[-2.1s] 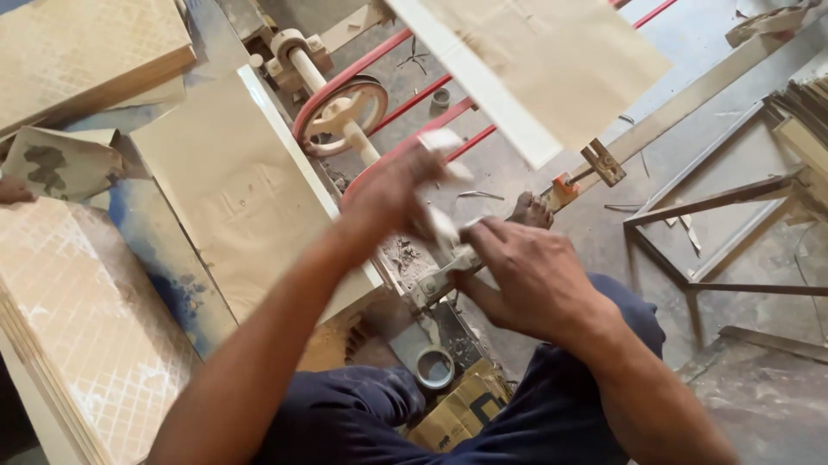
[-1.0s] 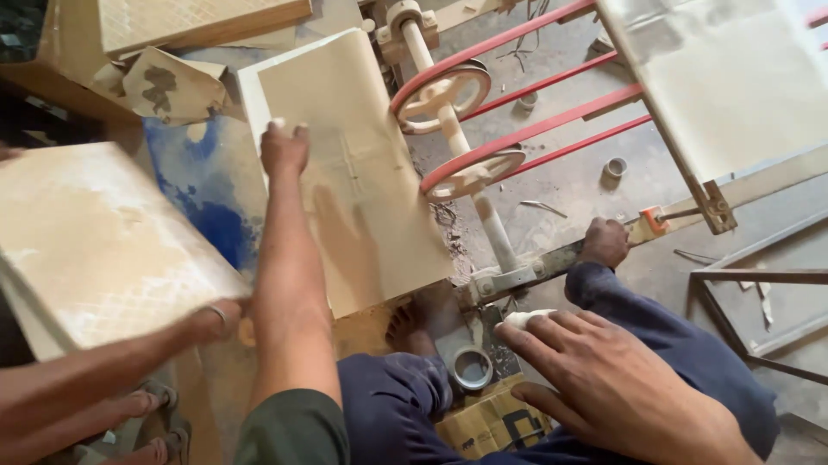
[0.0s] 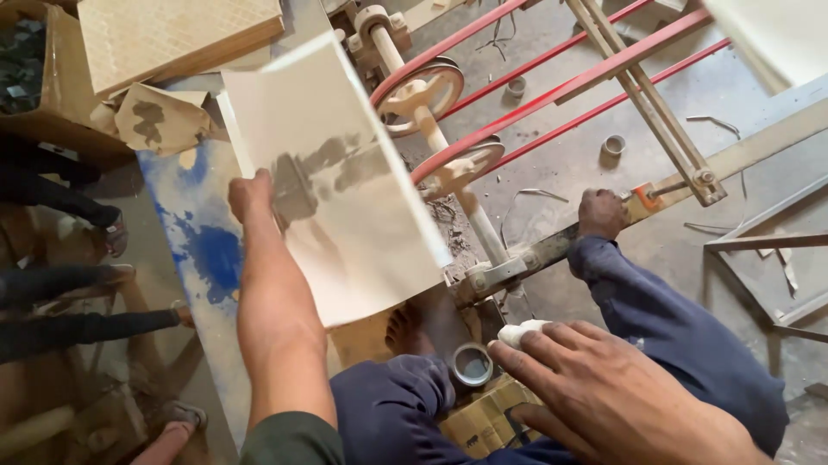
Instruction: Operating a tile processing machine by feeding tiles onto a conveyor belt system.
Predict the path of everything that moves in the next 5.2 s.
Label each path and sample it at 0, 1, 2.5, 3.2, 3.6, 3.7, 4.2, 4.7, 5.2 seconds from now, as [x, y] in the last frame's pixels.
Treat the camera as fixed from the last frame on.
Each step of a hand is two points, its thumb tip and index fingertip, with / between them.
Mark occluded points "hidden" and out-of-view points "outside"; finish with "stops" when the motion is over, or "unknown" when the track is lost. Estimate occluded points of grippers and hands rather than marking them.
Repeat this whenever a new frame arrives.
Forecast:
tile with stained brown paper: [334, 181] [282, 185] hidden hidden hidden hidden hidden hidden hidden
tile with stained brown paper: [780, 32] [405, 143] [319, 171] hidden hidden hidden hidden hidden hidden
glossy white tile: hidden hidden [570, 84] [337, 181] [299, 177] [299, 177] hidden hidden hidden
tile with brown paper: hidden hidden hidden [708, 58] [708, 58] [708, 58] [434, 137] [322, 170] [313, 187]
left hand: [265, 168]/[258, 183] [340, 137]/[332, 151] [434, 108]/[409, 102] [264, 165]/[249, 185] [351, 97]/[332, 111] [381, 87]/[362, 104] [365, 124]/[340, 122] [380, 149]/[359, 147] [383, 123]/[372, 124]
right hand: [521, 421]/[493, 346] [505, 414]/[476, 342] [510, 408]/[487, 343] [494, 425]/[468, 359] [476, 412]/[455, 345] [475, 409]/[456, 343] [487, 419]/[460, 350] [463, 412]/[439, 347] [462, 403]/[443, 350]

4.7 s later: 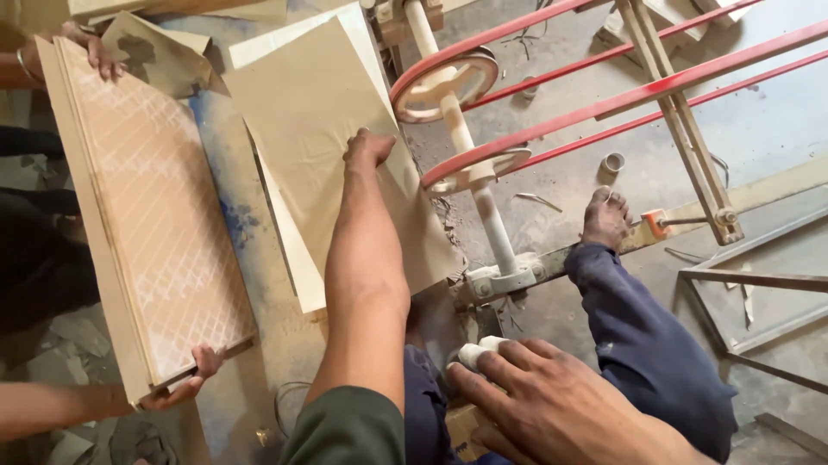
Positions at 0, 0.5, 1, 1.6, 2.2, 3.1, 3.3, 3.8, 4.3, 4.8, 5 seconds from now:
tile with brown paper: [330, 155] [311, 170] [311, 170] [311, 170] [311, 170] [311, 170] [311, 170] hidden hidden hidden hidden
glossy white tile: hidden hidden hidden hidden outside [543, 111] [471, 144] [338, 181] [366, 147] [366, 147] hidden
tile with brown paper: hidden hidden hidden hidden hidden hidden hidden outside outside [457, 155] [390, 181]
left hand: [391, 140]/[367, 134] [397, 113]/[384, 112] [414, 37]/[401, 27] [408, 97]/[392, 83] [397, 108]/[388, 103] [434, 109]/[410, 106] [390, 117]/[386, 128] [257, 138]/[239, 148] [431, 105]/[418, 99] [336, 126]/[309, 139] [274, 148]/[242, 161]
right hand: [482, 437]/[459, 365] [484, 429]/[466, 370] [488, 406]/[467, 369] [494, 400]/[478, 367] [492, 413]/[477, 368] [484, 439]/[468, 368] [483, 448]/[463, 371] [480, 459]/[461, 381] [486, 445]/[470, 371] [494, 451]/[479, 374] [500, 452]/[481, 378]

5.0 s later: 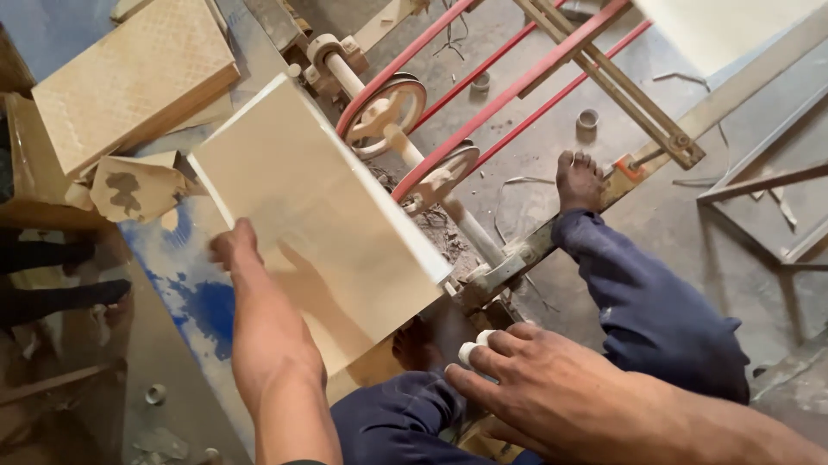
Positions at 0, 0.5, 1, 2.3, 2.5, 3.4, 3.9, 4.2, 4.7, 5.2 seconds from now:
tile with brown paper: [323, 220] [238, 201] [238, 201] hidden hidden hidden hidden hidden hidden hidden
tile with stained brown paper: [724, 28] [724, 28] [364, 183] [313, 220] [313, 220] [313, 220] hidden hidden hidden hidden
glossy white tile: hidden hidden hidden hidden hidden [454, 94] [324, 204] [308, 210] hidden hidden
glossy white tile: hidden hidden hidden hidden hidden hidden [731, 6] [731, 6] [731, 6] [318, 188]
left hand: [249, 218]/[226, 239] [353, 134]/[346, 137] [287, 180]/[305, 184] [319, 149]/[303, 144] [318, 151]/[302, 146] [374, 137]/[368, 137] [252, 218]/[254, 230] [239, 185]/[240, 191] [318, 130]/[304, 125] [328, 160]/[311, 155]
right hand: [487, 436]/[454, 371] [479, 425]/[447, 362] [481, 429]/[453, 362] [455, 415]/[435, 362] [458, 412]/[434, 356] [479, 439]/[445, 374] [461, 450]/[434, 380] [459, 448]/[429, 380] [462, 440]/[431, 375] [463, 442]/[433, 377]

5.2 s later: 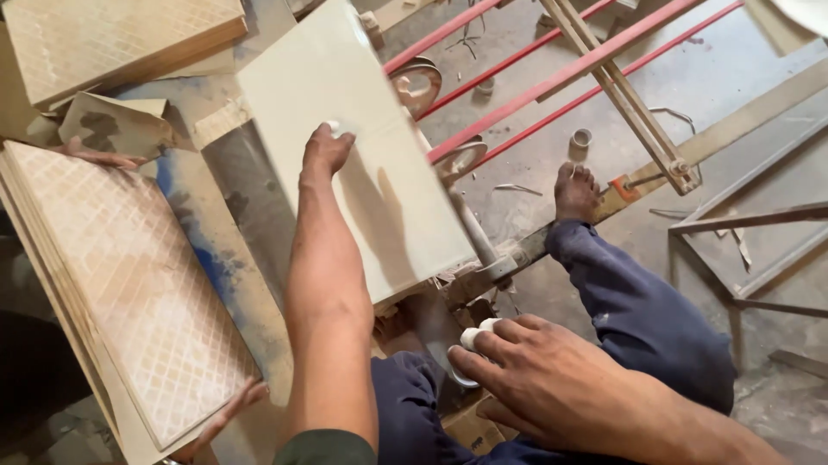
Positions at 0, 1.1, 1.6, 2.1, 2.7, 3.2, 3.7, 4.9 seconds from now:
glossy white tile: [356, 155] [249, 177] hidden hidden hidden hidden hidden hidden
tile with stained brown paper: [792, 21] [395, 134] [305, 201] [280, 193] hidden hidden hidden hidden
tile with brown paper: hidden hidden [721, 52] [721, 52] [338, 173] [309, 151] [309, 151] hidden
tile with brown paper: hidden hidden hidden hidden [766, 38] [766, 38] [398, 139] [268, 158]
left hand: [350, 133]/[332, 126] [348, 140]/[324, 149] [226, 190]/[190, 206] [381, 119]/[371, 122] [271, 182]/[231, 200] [333, 120]/[318, 122] [319, 158]/[287, 167] [338, 134]/[328, 140]
right hand: [486, 420]/[460, 355] [484, 421]/[459, 359] [487, 427]/[460, 361] [491, 415]/[466, 349] [501, 421]/[469, 353] [502, 413]/[467, 349] [498, 415]/[467, 347] [491, 407]/[463, 343]

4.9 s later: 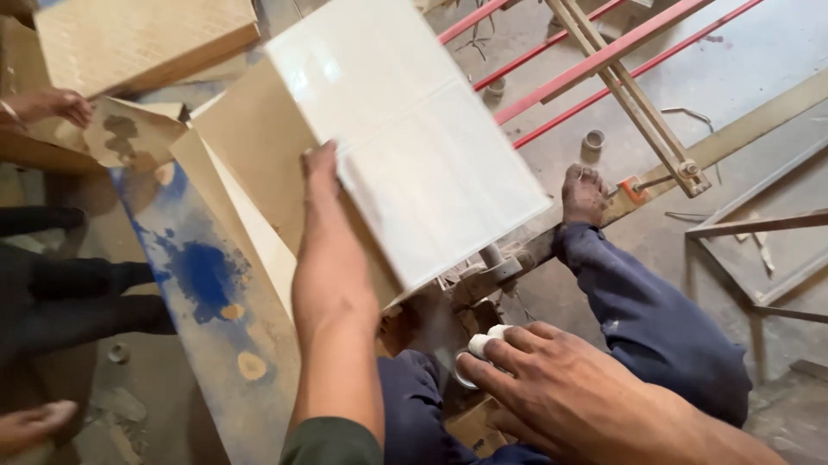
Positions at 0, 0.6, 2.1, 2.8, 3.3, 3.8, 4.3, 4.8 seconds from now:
glossy white tile: [408, 136] [318, 185] hidden hidden hidden hidden hidden hidden
glossy white tile: hidden hidden [629, 71] [373, 163] [304, 186] [304, 186] hidden hidden
tile with stained brown paper: hidden hidden hidden hidden [669, 68] [455, 106] [314, 192] [275, 192]
left hand: [335, 143]/[325, 149] [279, 147]/[240, 149] [351, 128]/[341, 125] [298, 175]/[287, 189] [294, 149]/[273, 158] [388, 121]/[357, 113] [234, 185]/[210, 210] [314, 139]/[291, 140]
right hand: [494, 427]/[465, 361] [490, 437]/[461, 370] [491, 427]/[462, 371] [498, 446]/[464, 381] [501, 437]/[461, 375] [499, 429]/[466, 368] [490, 435]/[457, 374] [483, 408]/[450, 361]

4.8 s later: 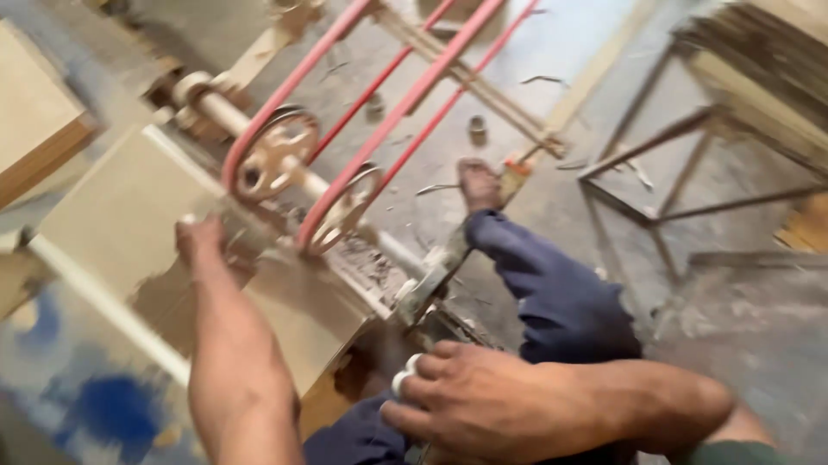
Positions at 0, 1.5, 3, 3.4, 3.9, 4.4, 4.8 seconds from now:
tile with brown paper: hidden hidden [313, 170] [231, 261] [184, 263] stops
glossy white tile: hidden hidden hidden hidden [496, 29] [496, 29] [247, 229]
left hand: [215, 206]/[191, 215] [227, 198]/[208, 201] [252, 205]/[244, 212] [143, 280]/[132, 297] [238, 166]/[223, 168] [292, 144]/[285, 148] [198, 235]/[197, 249]
right hand: [438, 449]/[394, 412] [423, 390]/[428, 383] [454, 459]/[403, 411] outside/[404, 419] [445, 438]/[399, 406] [453, 417]/[410, 397] outside/[403, 417]

